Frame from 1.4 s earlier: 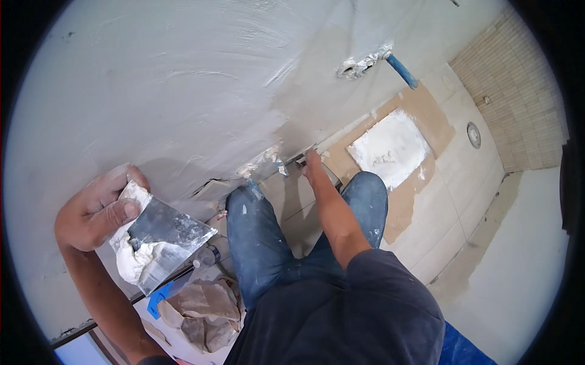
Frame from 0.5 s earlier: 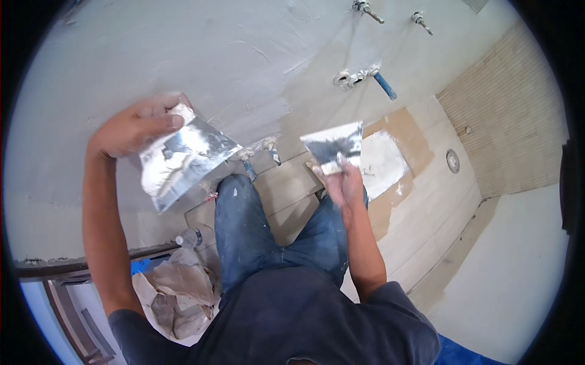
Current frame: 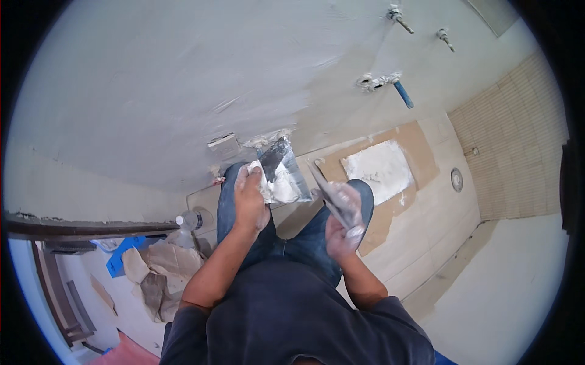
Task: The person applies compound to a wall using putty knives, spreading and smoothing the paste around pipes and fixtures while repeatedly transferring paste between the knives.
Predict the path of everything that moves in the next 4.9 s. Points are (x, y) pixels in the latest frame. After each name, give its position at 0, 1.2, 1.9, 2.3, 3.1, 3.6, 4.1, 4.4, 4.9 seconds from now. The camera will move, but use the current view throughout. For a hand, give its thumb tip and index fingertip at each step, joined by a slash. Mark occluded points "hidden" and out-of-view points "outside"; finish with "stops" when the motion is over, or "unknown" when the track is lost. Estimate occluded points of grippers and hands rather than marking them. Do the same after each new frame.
wide steel putty knife: (281, 173) (271, 185) (278, 192) (274, 208) (170, 103) (151, 109) (148, 113) (158, 109) (148, 111)
steel putty knife with dark grip: (331, 194) (290, 205) (312, 195) (305, 205) (331, 157) (312, 160) (307, 156) (312, 145) (312, 159)
left hand: (258, 166)/(264, 159) (282, 154)/(280, 156) (258, 184)/(264, 178) (268, 179)/(274, 176) (181, 55)/(184, 54) (169, 61)/(159, 63) (165, 58)/(152, 66) (173, 57)/(160, 64) (166, 62)/(146, 70)
right hand: (350, 217)/(345, 190) (308, 187)/(289, 189) (316, 213)/(310, 197) (316, 234)/(303, 222) (335, 157)/(337, 155) (316, 158)/(316, 163) (308, 155)/(306, 157) (308, 145)/(310, 149) (314, 158)/(314, 163)

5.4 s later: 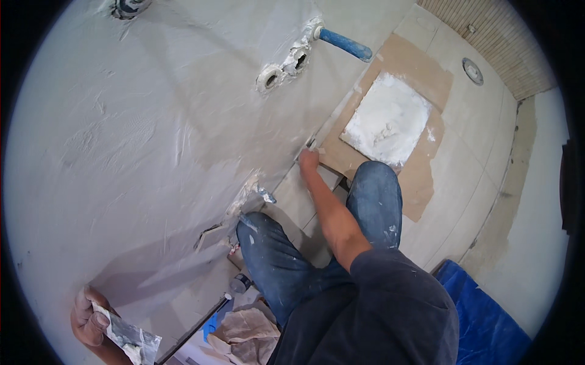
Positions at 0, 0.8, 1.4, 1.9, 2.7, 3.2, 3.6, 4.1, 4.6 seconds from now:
steel putty knife with dark grip: (307, 148) (309, 160) (291, 154) (308, 144) (308, 132) (320, 141) (305, 132) (315, 144) (290, 149)
right hand: (305, 146)/(309, 147) (309, 156)/(311, 152) (290, 153)/(288, 152) (308, 151)/(310, 142) (305, 136)/(311, 136) (320, 135)/(321, 140) (304, 134)/(311, 128) (314, 144)/(314, 146) (291, 155)/(299, 148)

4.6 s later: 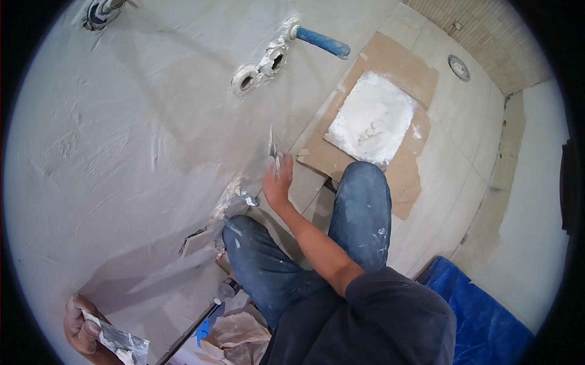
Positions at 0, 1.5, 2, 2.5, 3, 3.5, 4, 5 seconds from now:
wide steel putty knife: (121, 343) (120, 341) (117, 339) (117, 345) (117, 340) (121, 341) (129, 332) (251, 266)
steel putty knife with dark grip: (273, 151) (303, 130) (311, 138) (300, 129) (292, 172) (309, 124) (292, 166) (283, 265)
left hand: (90, 322)/(87, 310) (90, 322)/(89, 312) (90, 322)/(87, 308) (85, 323)/(82, 310) (89, 323)/(89, 306) (89, 321)/(87, 307) (100, 318)/(97, 301) (220, 261)/(221, 246)
right hand: (274, 157)/(282, 149) (300, 129)/(302, 132) (306, 142)/(315, 129) (299, 141)/(305, 124) (288, 179)/(298, 173) (306, 124)/(307, 126) (294, 173)/(295, 169) (315, 261)/(277, 276)

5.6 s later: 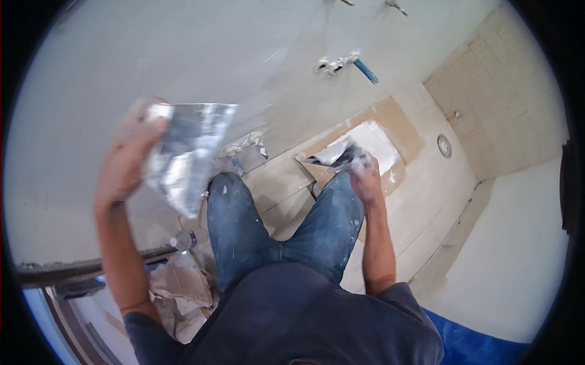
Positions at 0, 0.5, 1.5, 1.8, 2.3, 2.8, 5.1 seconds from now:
wide steel putty knife: (187, 151) (101, 155) (79, 143) (78, 136) (78, 136) (78, 135) hidden
steel putty knife with dark grip: (336, 156) (328, 144) (317, 125) (317, 141) (322, 136) (306, 126) (338, 124)
left hand: (163, 123)/(166, 118) (100, 117)/(99, 111) (77, 130)/(81, 132) (77, 134)/(80, 133) (66, 145)/(72, 135) (77, 133)/(79, 134) unknown
right hand: (344, 167)/(336, 152) (334, 144)/(332, 143) (313, 125)/(317, 128) (317, 139)/(316, 143) (322, 133)/(318, 138) (305, 124)/(313, 121) (336, 127)/(343, 122)

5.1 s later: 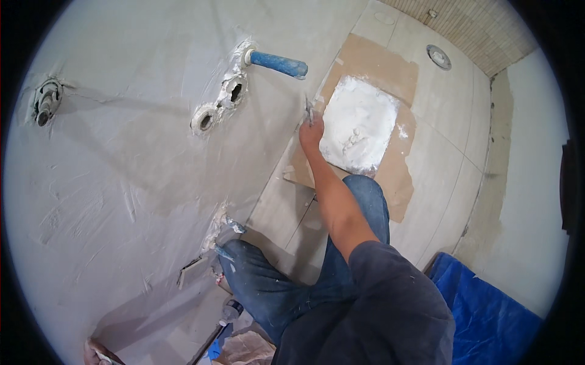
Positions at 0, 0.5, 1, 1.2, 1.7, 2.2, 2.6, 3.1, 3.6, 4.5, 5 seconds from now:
steel putty knife with dark grip: (308, 111) (283, 178) (299, 122) (276, 131) (296, 147) (250, 165) (283, 173) (262, 168) (278, 180) (298, 134) (232, 163)
right hand: (307, 117)/(312, 106) (280, 186)/(287, 174) (296, 123)/(295, 124) (272, 134)/(280, 121) (292, 147)/(292, 148) (247, 171)/(254, 157) (283, 169)/(286, 168) (259, 174)/(268, 168) (276, 178)/(276, 177) (296, 129)/(295, 130) (231, 175)/(246, 155)

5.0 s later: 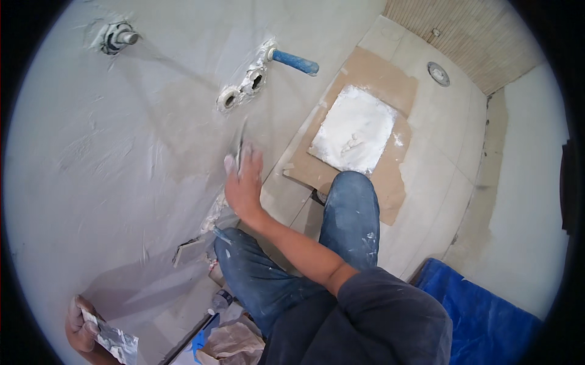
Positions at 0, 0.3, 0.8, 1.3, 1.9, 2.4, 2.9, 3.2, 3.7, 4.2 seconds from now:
wide steel putty knife: (114, 340) (118, 336) (120, 340) (120, 335) (242, 258) (225, 276) (94, 272) (74, 273) (76, 292) (82, 291)
steel putty knife with dark grip: (240, 149) (290, 160) (289, 143) (247, 172) (266, 299) (248, 272) (282, 234) (302, 153) (308, 127) (294, 126)
left hand: (92, 325)/(88, 309) (96, 325)/(92, 309) (94, 329)/(94, 314) (96, 325)/(92, 304) (229, 265)/(231, 255) (199, 279)/(198, 267) (97, 299)/(77, 293) (54, 295)/(50, 282) (60, 306)/(57, 290) (69, 305)/(60, 303)
right hand: (238, 159)/(254, 143) (288, 161)/(293, 158) (286, 141)/(284, 141) (246, 178)/(246, 171) (289, 304)/(264, 317) (292, 271)/(243, 285) (293, 236)/(279, 223) (308, 154)/(307, 147) (309, 124)/(311, 125) (294, 129)/(299, 128)

